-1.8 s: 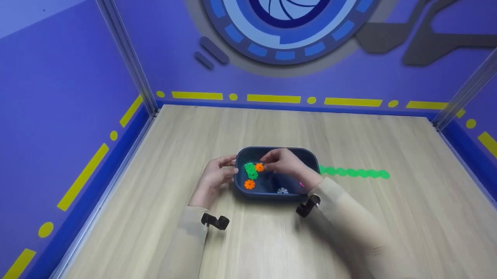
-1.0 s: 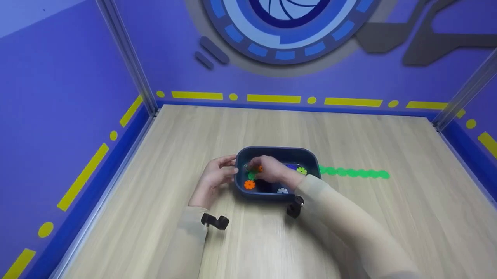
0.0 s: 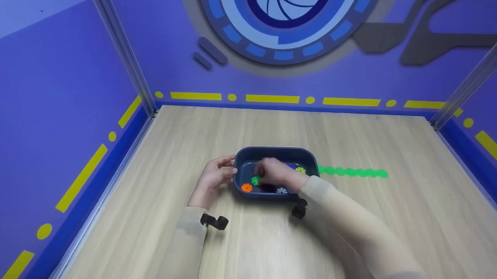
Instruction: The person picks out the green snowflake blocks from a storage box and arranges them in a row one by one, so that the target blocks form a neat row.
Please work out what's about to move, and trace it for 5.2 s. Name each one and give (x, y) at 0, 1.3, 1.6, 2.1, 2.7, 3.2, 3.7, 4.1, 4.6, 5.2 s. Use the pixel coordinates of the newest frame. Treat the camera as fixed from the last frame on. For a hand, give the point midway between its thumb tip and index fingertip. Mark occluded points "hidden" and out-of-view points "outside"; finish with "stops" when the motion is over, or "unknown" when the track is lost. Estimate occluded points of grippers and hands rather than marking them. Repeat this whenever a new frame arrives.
green snowflake block: (260, 176) (282, 173) (293, 170) (313, 161) (347, 154) (373, 155) (389, 160) (396, 168) (395, 173) (393, 173)
right hand: (260, 182) (288, 174) (297, 170) (319, 160) (354, 154) (377, 156) (393, 163) (399, 170) (399, 176) (402, 175)

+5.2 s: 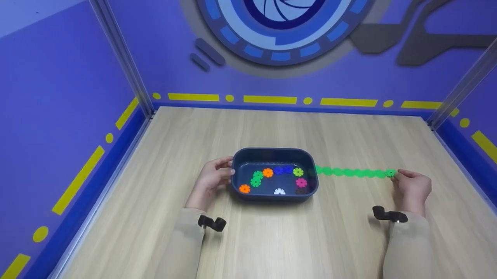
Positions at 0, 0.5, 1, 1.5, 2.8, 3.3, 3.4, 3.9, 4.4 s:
right hand: (399, 175) (399, 177) (402, 165) (385, 151) (305, 159) (275, 166) (271, 168) (257, 178) (256, 185)

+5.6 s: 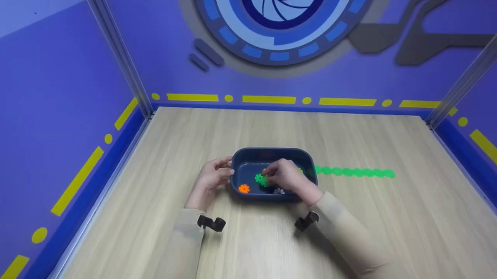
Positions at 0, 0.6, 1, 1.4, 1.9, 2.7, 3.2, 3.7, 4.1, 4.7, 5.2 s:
green snowflake block: (265, 182) (277, 175) (289, 167) (301, 161) (319, 156) (356, 149) (386, 155) (401, 166) (403, 172) stops
right hand: (268, 181) (281, 174) (294, 168) (307, 162) (325, 156) (362, 151) (389, 157) (403, 169) (406, 176) (408, 177) (411, 177)

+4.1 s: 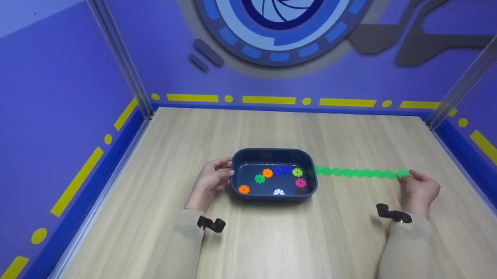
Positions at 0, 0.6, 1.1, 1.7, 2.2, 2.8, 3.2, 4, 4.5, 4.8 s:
right hand: (407, 177) (408, 178) (411, 178) (407, 169) (396, 157) (366, 145) (332, 147) (271, 166) (262, 175) (260, 180)

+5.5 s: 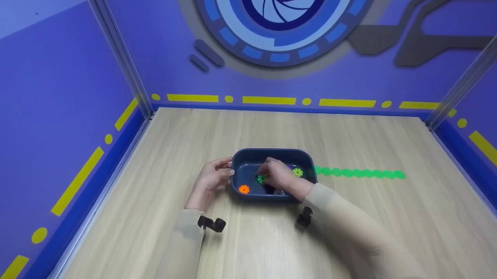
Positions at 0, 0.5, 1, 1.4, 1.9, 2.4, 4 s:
green snowflake block: (261, 179) (263, 178) (273, 172) (285, 166) (314, 162) (338, 163) (406, 168)
right hand: (263, 181) (263, 179) (276, 173) (289, 168) (318, 162) (343, 163) (407, 170)

